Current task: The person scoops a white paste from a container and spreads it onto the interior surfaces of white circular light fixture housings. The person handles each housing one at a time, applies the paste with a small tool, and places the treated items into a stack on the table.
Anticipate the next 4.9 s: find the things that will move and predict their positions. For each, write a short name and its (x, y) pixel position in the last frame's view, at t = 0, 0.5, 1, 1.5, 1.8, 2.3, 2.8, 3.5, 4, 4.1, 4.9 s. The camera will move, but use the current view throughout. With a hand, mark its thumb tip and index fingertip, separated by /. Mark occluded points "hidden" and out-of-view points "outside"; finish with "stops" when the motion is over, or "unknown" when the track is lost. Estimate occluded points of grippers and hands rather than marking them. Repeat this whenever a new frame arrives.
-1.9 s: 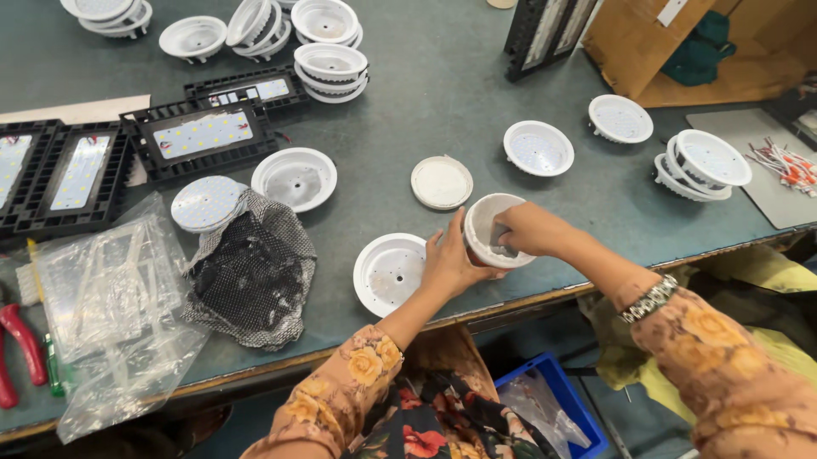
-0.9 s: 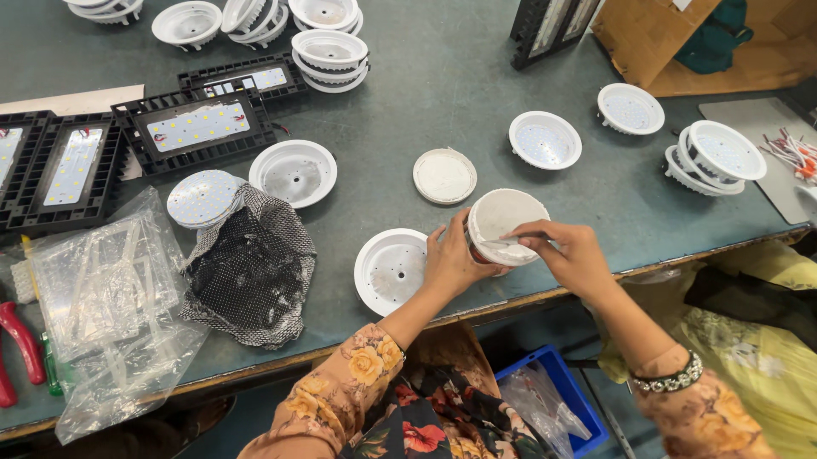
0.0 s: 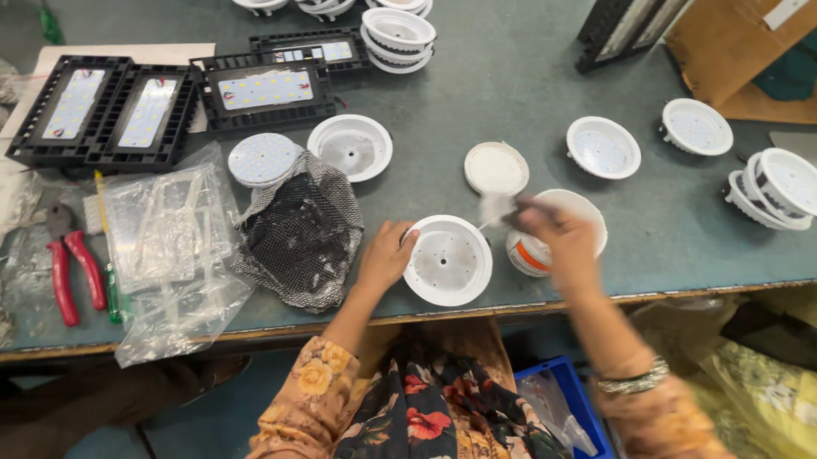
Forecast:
small flat metal scraper: (509, 212) (432, 256) (450, 251) (431, 245) (412, 255) (429, 285) (463, 272) (455, 256) (442, 285) (452, 268) (484, 263)
left hand: (416, 234)/(413, 230) (410, 236)/(412, 231) (412, 238)/(412, 233) (406, 235)/(410, 232) (402, 235)/(407, 231) (403, 235)/(409, 232) (406, 236)/(409, 231) (406, 235)/(410, 230) (404, 235)/(408, 229) (404, 235)/(408, 229) (304, 148)/(269, 105)
right hand: (527, 218)/(520, 203) (443, 275)/(424, 263) (464, 252)/(458, 241) (437, 246)/(436, 238) (421, 258)/(414, 250) (457, 300)/(433, 292) (493, 284)/(466, 276) (482, 272)/(458, 258) (460, 294)/(445, 278) (465, 272)/(455, 261) (495, 266)/(492, 253)

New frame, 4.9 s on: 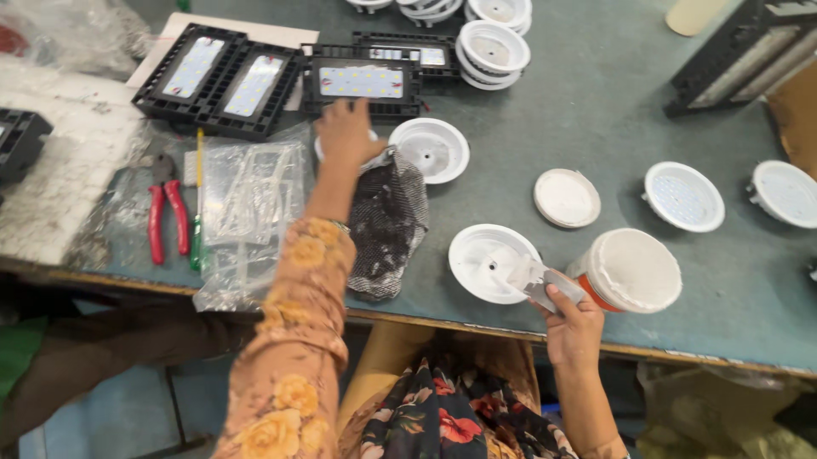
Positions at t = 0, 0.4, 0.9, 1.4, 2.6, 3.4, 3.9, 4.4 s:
small flat metal scraper: (543, 283) (563, 289) (553, 284) (509, 305) (499, 254) (493, 267) (494, 253) (491, 265)
round white LED board: (358, 142) (364, 140) (455, 253) (491, 287) (426, 299) stops
left hand: (386, 143)/(363, 99) (386, 164)/(355, 114) (411, 230)/(463, 211) (449, 259)/(498, 238) (406, 280)/(417, 259) stops
right hand: (555, 288)/(552, 275) (571, 292)/(568, 279) (564, 287)/(560, 271) (528, 327)/(516, 312) (507, 257)/(498, 251) (502, 267)/(490, 261) (501, 253)/(492, 245) (496, 265)/(486, 257)

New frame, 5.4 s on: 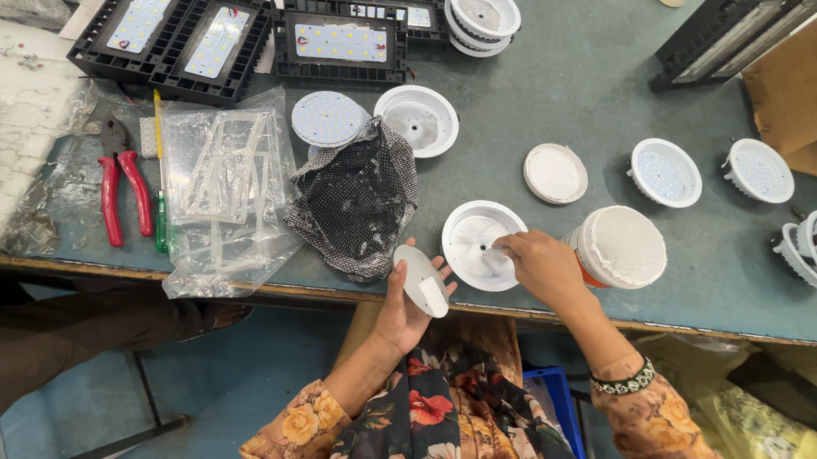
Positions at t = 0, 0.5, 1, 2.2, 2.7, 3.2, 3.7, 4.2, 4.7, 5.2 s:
small flat metal scraper: (499, 254) (489, 240) (487, 245) (509, 312) (527, 257) (511, 283) (532, 284) (510, 280) (540, 297) (526, 288)
round white LED board: (421, 280) (419, 284) (416, 287) (481, 270) (498, 290) (491, 284) (488, 281) (483, 282) (477, 267) (485, 268)
left hand: (397, 262)/(411, 240) (395, 267)/(408, 243) (392, 270)/(407, 244) (456, 235)/(490, 224) (484, 257)/(516, 238) (469, 247)/(504, 238) (458, 233)/(516, 235) (465, 245)/(503, 232) (450, 232)/(488, 215) (462, 236)/(493, 213)
right hand: (512, 253)/(498, 245) (494, 247)/(492, 239) (492, 253)/(490, 246) (532, 328)/(526, 316) (556, 274)/(546, 259) (533, 307)/(525, 295) (554, 302)/(555, 292) (529, 303)/(524, 293) (561, 311)/(562, 300) (545, 298)/(540, 285)

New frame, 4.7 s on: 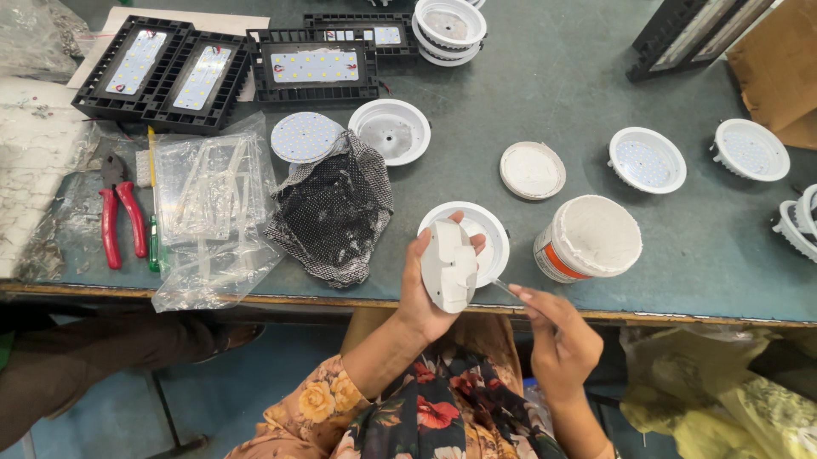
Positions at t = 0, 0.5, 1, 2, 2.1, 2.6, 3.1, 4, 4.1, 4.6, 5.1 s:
small flat metal scraper: (508, 289) (490, 280) (485, 299) (469, 312) (483, 305) (473, 306) (495, 269) (504, 239) (497, 240) (502, 290) (536, 254)
round white LED board: (449, 265) (456, 265) (458, 265) (455, 264) (452, 265) (456, 260) (465, 271) (470, 247) (471, 247) (470, 243) (492, 263)
left hand: (419, 232)/(460, 215) (429, 235)/(463, 212) (432, 237)/(458, 213) (422, 233)/(454, 215) (418, 233)/(455, 214) (425, 230)/(459, 209) (441, 256)/(476, 218) (443, 231)/(481, 197) (449, 232)/(481, 196) (449, 228)/(476, 192) (480, 288)/(502, 211)
right hand: (530, 302)/(528, 291) (510, 290)/(503, 277) (508, 306)/(499, 292) (499, 326)/(492, 318) (515, 319)/(511, 309) (503, 321)/(491, 311) (522, 286)/(514, 274) (521, 251)/(518, 238) (518, 252)/(513, 240) (525, 304)/(518, 290) (533, 253)/(537, 239)

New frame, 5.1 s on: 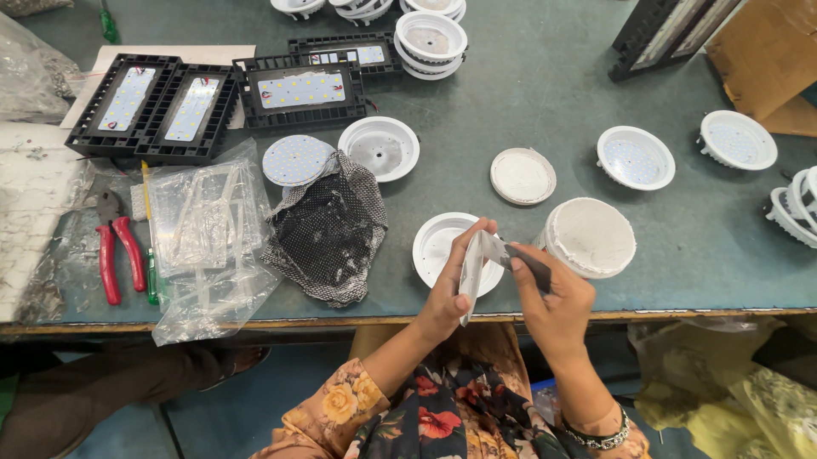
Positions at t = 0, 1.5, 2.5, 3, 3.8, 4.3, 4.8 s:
small flat metal scraper: (517, 261) (495, 295) (509, 267) (498, 292) (524, 311) (573, 312) (675, 367)
white round light housing: (458, 255) (458, 255) (458, 255) (458, 255) (458, 255) (457, 251) (597, 132)
round white LED board: (474, 274) (448, 262) (471, 281) (466, 272) (471, 242) (456, 253) (595, 134)
left hand: (461, 302)/(482, 221) (409, 242)/(470, 224) (453, 271)/(493, 238) (442, 255)/(487, 229) (492, 278)/(474, 202) (442, 293)/(451, 287) (573, 158)/(580, 157)
right hand: (514, 261)/(517, 246) (516, 309)/(507, 293) (523, 274)/(521, 261) (510, 298)/(503, 285) (539, 319)/(536, 307) (589, 315)/(587, 302) (692, 383)/(688, 368)

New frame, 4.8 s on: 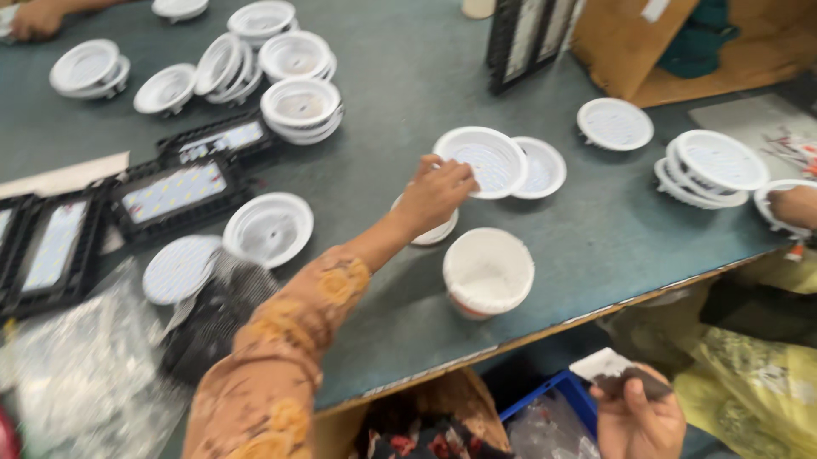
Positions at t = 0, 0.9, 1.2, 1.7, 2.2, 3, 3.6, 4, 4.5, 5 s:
small flat metal scraper: (618, 374) (595, 351) (449, 329) (423, 332) (368, 335) (356, 336) (396, 348) (374, 389) (351, 343) (391, 359)
white round light housing: (480, 163) (533, 168) (533, 168) (533, 168) (533, 168) (533, 168) (533, 168) (533, 168) (533, 168) hidden
round white LED board: (480, 164) (532, 169) (532, 169) (532, 169) (532, 169) (532, 169) (532, 169) (532, 169) (532, 169) hidden
white round light housing: (268, 231) (273, 238) (367, 321) (378, 367) (354, 368) (350, 370) (347, 367) (345, 372) (337, 375) (347, 370)
left hand: (466, 192)/(472, 190) (324, 258)/(315, 245) (410, 349)/(410, 327) (367, 326)/(364, 317) (344, 322)/(354, 313) (338, 322)/(348, 313) (338, 324)/(348, 315) (333, 324)/(344, 315) (329, 328)/(346, 315) (338, 325)/(344, 314)
right hand: (636, 387)/(629, 371) (619, 362)/(614, 349) (467, 335)/(460, 319) (428, 334)/(422, 322) (386, 353)/(362, 339) (381, 350)/(355, 342) (418, 362)/(395, 352) (392, 399)/(373, 386) (364, 355)/(351, 339) (427, 389)/(386, 379)

